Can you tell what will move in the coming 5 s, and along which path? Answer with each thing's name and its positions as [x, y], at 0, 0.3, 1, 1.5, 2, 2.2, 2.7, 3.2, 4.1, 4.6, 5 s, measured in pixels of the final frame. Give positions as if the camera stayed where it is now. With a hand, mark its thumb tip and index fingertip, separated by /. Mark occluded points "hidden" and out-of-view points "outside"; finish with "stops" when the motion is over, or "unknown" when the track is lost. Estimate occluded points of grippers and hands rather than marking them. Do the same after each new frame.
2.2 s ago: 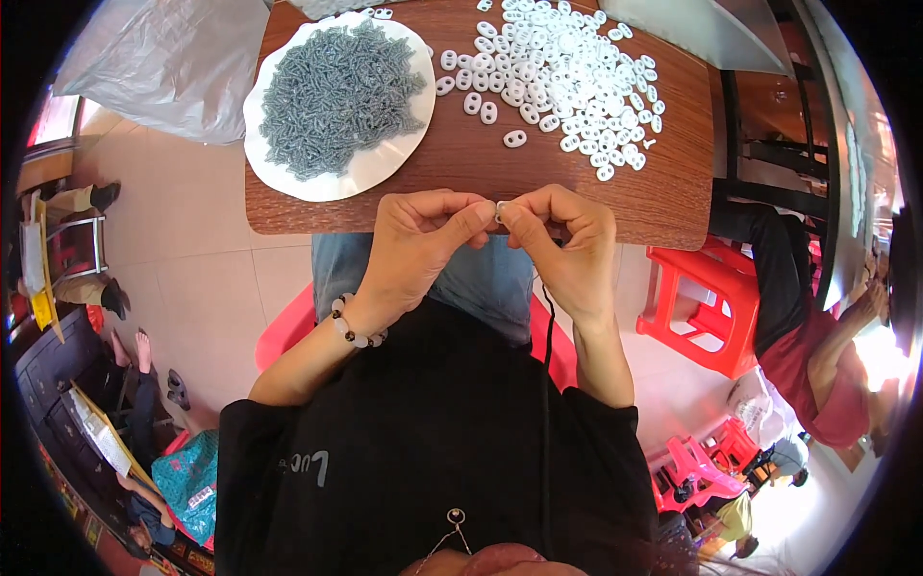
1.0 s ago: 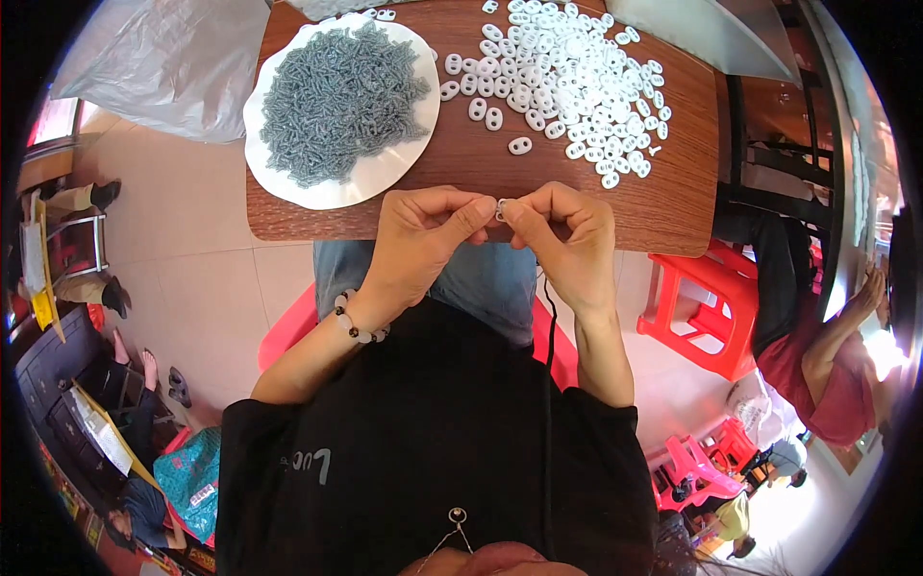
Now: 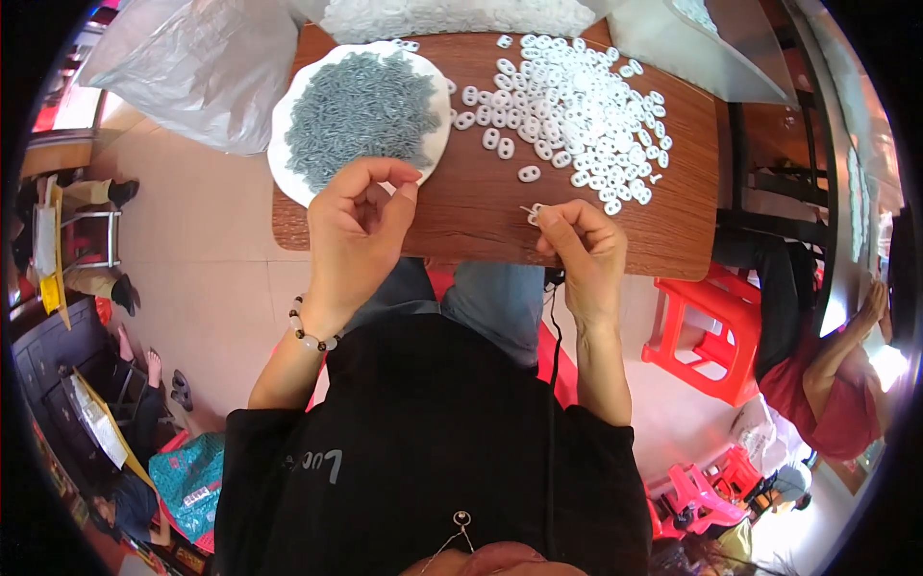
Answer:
white plastic cord-lock plunger: [535, 215] [539, 219] [539, 219] [548, 212] [549, 217] [549, 218] [546, 217] [551, 216] [571, 220] [557, 248] [552, 245]
white oval two-hole cord-lock shell: [529, 173] [529, 173] [529, 173] [529, 173] [529, 173] [529, 173] [529, 173] [529, 173] [547, 214] [531, 234] [531, 234]
small grey metal spring: [524, 209] [528, 212] [529, 214] [539, 205] [541, 210] [541, 211] [537, 210] [542, 210] [563, 213] [546, 242] [544, 240]
left hand: [410, 190]/[412, 181] [376, 164]/[380, 153] [400, 165]/[401, 153] [492, 229]/[492, 202] [497, 205]/[494, 198] [494, 213]/[494, 207] [430, 147]/[436, 135] [432, 144]/[437, 133] [540, 211]/[542, 217] [512, 227]/[529, 240] [512, 227]/[530, 234]
right hand: [547, 213]/[540, 222] [551, 219]/[544, 225] [551, 219]/[544, 227] [560, 210]/[548, 220] [561, 215]/[549, 226] [561, 216]/[550, 225] [559, 214]/[548, 225] [562, 213]/[552, 224] [585, 217]/[575, 225] [567, 246]/[564, 256] [564, 246]/[561, 254]

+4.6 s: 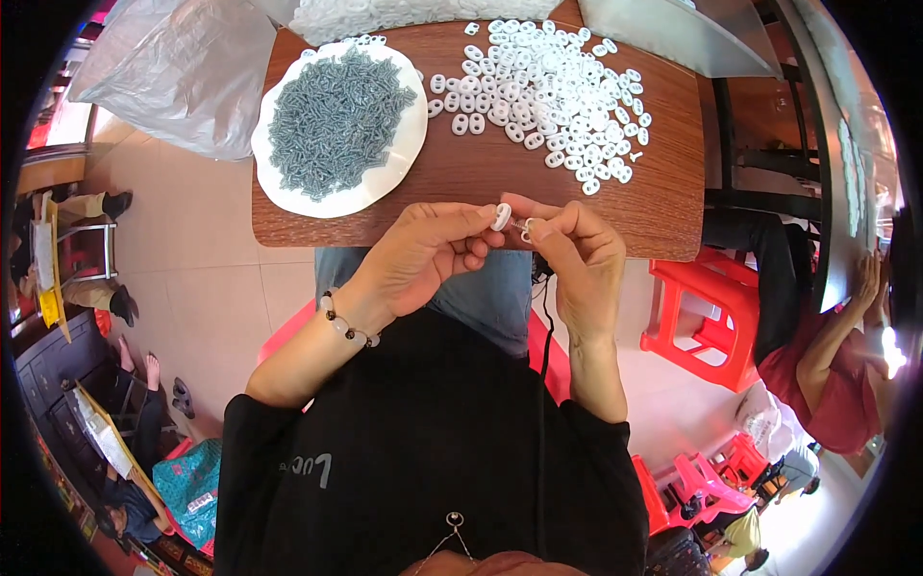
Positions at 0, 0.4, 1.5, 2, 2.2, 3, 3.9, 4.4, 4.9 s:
white plastic cord-lock plunger: [528, 229] [523, 226] [524, 245] [525, 281] [522, 287] [521, 293] [522, 265] [618, 145] hidden
white oval two-hole cord-lock shell: [500, 216] [502, 216] [512, 240] [518, 270] [514, 277] [514, 285] [521, 258] [621, 140] hidden
left hand: [482, 210]/[501, 223] [482, 210]/[502, 218] [499, 234]/[509, 243] [510, 266]/[513, 278] [506, 275]/[514, 280] [505, 291]/[505, 299] [509, 265]/[513, 281] [518, 204]/[531, 231] [467, 234]/[470, 261]
right hand: [538, 227]/[536, 237] [536, 226]/[534, 236] [527, 242]/[523, 229] [536, 295]/[489, 244] [534, 294]/[489, 252] [523, 314]/[489, 262] [529, 273]/[496, 245] [629, 140]/[619, 113] [647, 39]/[651, 25]

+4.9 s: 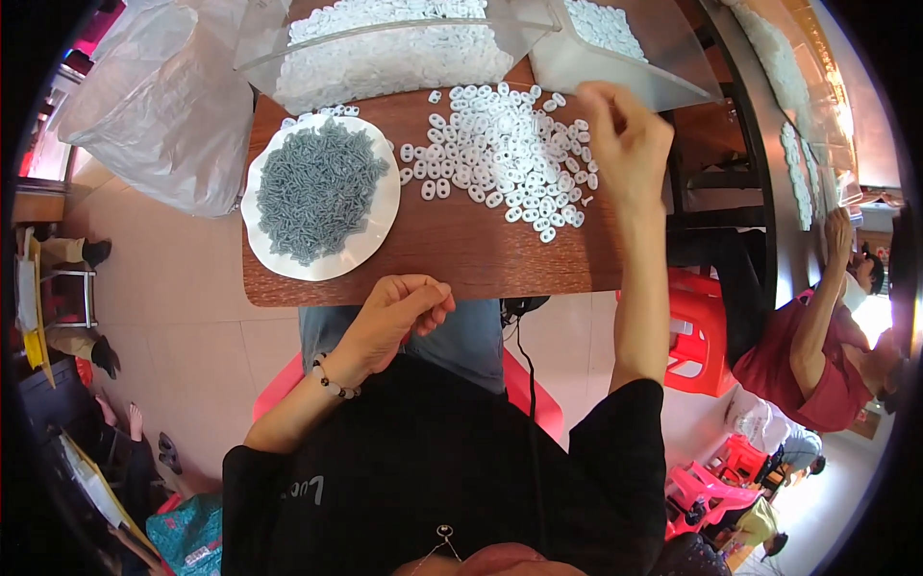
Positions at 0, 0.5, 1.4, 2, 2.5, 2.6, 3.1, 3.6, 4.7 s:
white plastic cord-lock plunger: [434, 96] [434, 96] [434, 96] [434, 96] [434, 96] [434, 98] [435, 107] hidden [522, 246]
left hand: [443, 288]/[447, 312] [449, 289]/[452, 312] [454, 275]/[465, 280] [428, 297]/[438, 292] [420, 299]/[430, 298] [418, 298]/[429, 298] [403, 285]/[412, 291] [408, 281]/[419, 286] [338, 162]/[345, 173]
right hand: [592, 96]/[595, 82] [506, 210]/[504, 192] [478, 287]/[468, 267] [494, 149]/[486, 134] [459, 105]/[445, 96] [456, 106]/[443, 98] [454, 110]/[446, 101] [450, 110]/[453, 103] [529, 247]/[525, 245]

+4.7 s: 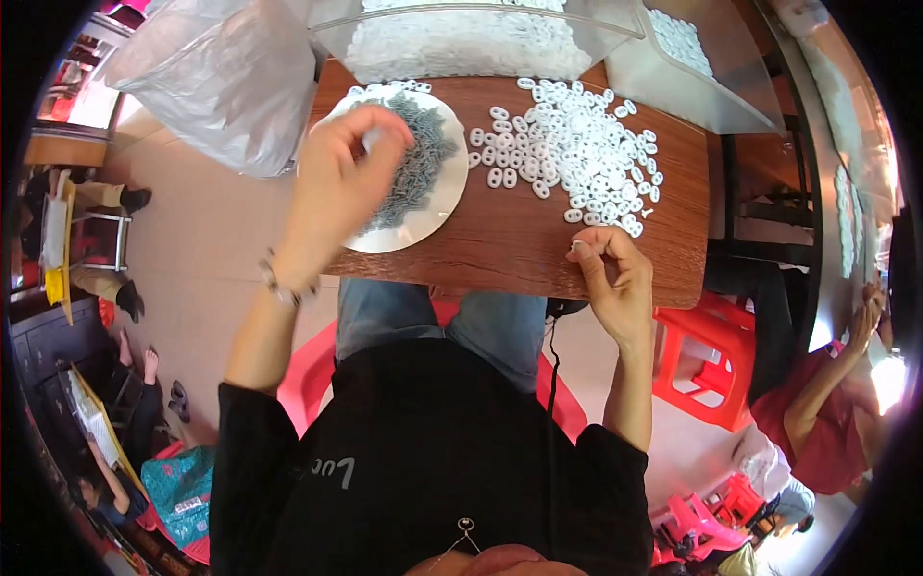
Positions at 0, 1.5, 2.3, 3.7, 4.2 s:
white plastic cord-lock plunger: [577, 245] [556, 240] hidden hidden hidden
white oval two-hole cord-lock shell: hidden [382, 88] [359, 188] [344, 202] [351, 210]
small grey metal spring: hidden hidden [414, 186] [393, 182] hidden
left hand: [400, 137]/[405, 149] [390, 92]/[386, 87] [398, 182]/[409, 179] [376, 184]/[385, 185] [383, 189]/[399, 203]
right hand: [581, 247]/[578, 245] [564, 240]/[563, 237] [423, 203]/[424, 198] [408, 189]/[406, 189] [405, 196]/[402, 191]

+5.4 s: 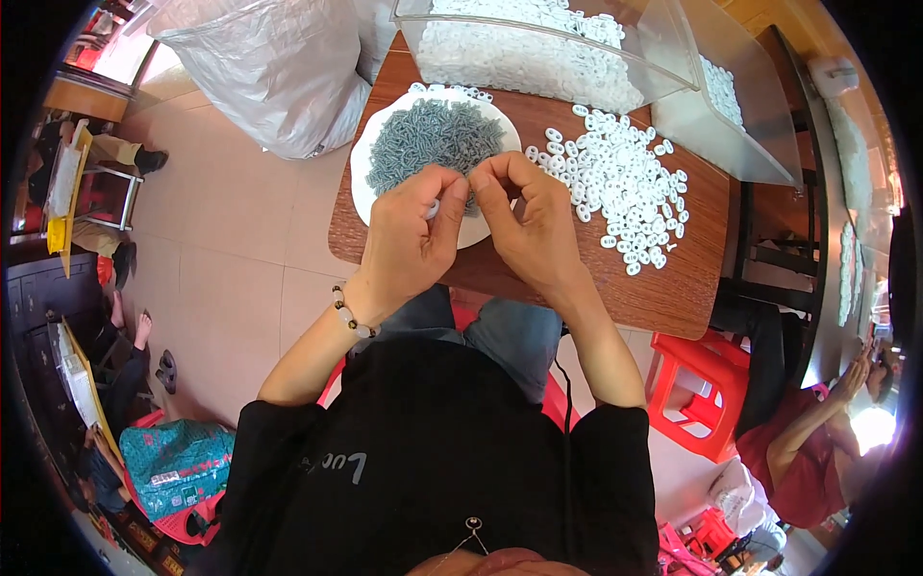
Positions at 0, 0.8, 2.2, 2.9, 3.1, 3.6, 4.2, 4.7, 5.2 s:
white plastic cord-lock plunger: hidden hidden [548, 279] [537, 283] [537, 282] [541, 278] [537, 277] [543, 268] [564, 268]
white oval two-hole cord-lock shell: [431, 209] [461, 256] [485, 277] [481, 279] [479, 279] [480, 278] [476, 277] [482, 275] [503, 276]
small grey metal spring: hidden [515, 247] hidden hidden hidden [532, 271] [533, 267] [533, 264] [555, 263]
left hand: [462, 189]/[459, 189] [504, 246]/[510, 254] [533, 278]/[526, 280] [531, 278]/[526, 281] [529, 275]/[524, 280] [526, 267]/[527, 279] [526, 270]/[524, 279] [523, 256]/[529, 279] [498, 262]/[519, 255]
right hand: [480, 178]/[479, 183] [532, 255]/[534, 245] [558, 282]/[556, 270] [545, 285]/[545, 276] [545, 284]/[544, 274] [551, 281]/[550, 271] [546, 279]/[545, 269] [553, 270]/[551, 261] [574, 271]/[573, 259]

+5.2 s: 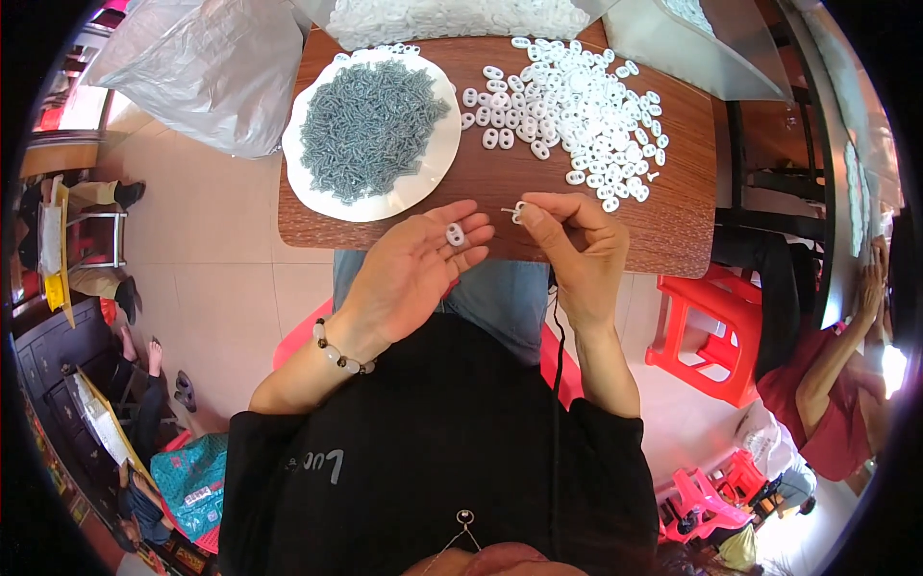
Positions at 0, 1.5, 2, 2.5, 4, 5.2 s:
white plastic cord-lock plunger: [518, 213] [539, 228] [540, 234] [550, 238] [524, 249] [520, 250]
white oval two-hole cord-lock shell: [454, 233] [506, 243] [505, 233] [509, 231] [501, 234] [498, 234]
small grey metal spring: [506, 209] hidden hidden [540, 229] [515, 243] [510, 243]
left hand: [442, 219]/[473, 208] [512, 251]/[509, 238] [501, 237]/[514, 225] [495, 233]/[512, 220] [481, 231]/[500, 226] [483, 231]/[499, 226]
right hand: [530, 215]/[528, 201] [556, 231]/[540, 218] [557, 233]/[543, 232] [571, 232]/[561, 242] [537, 247]/[537, 256] [533, 248]/[532, 256]

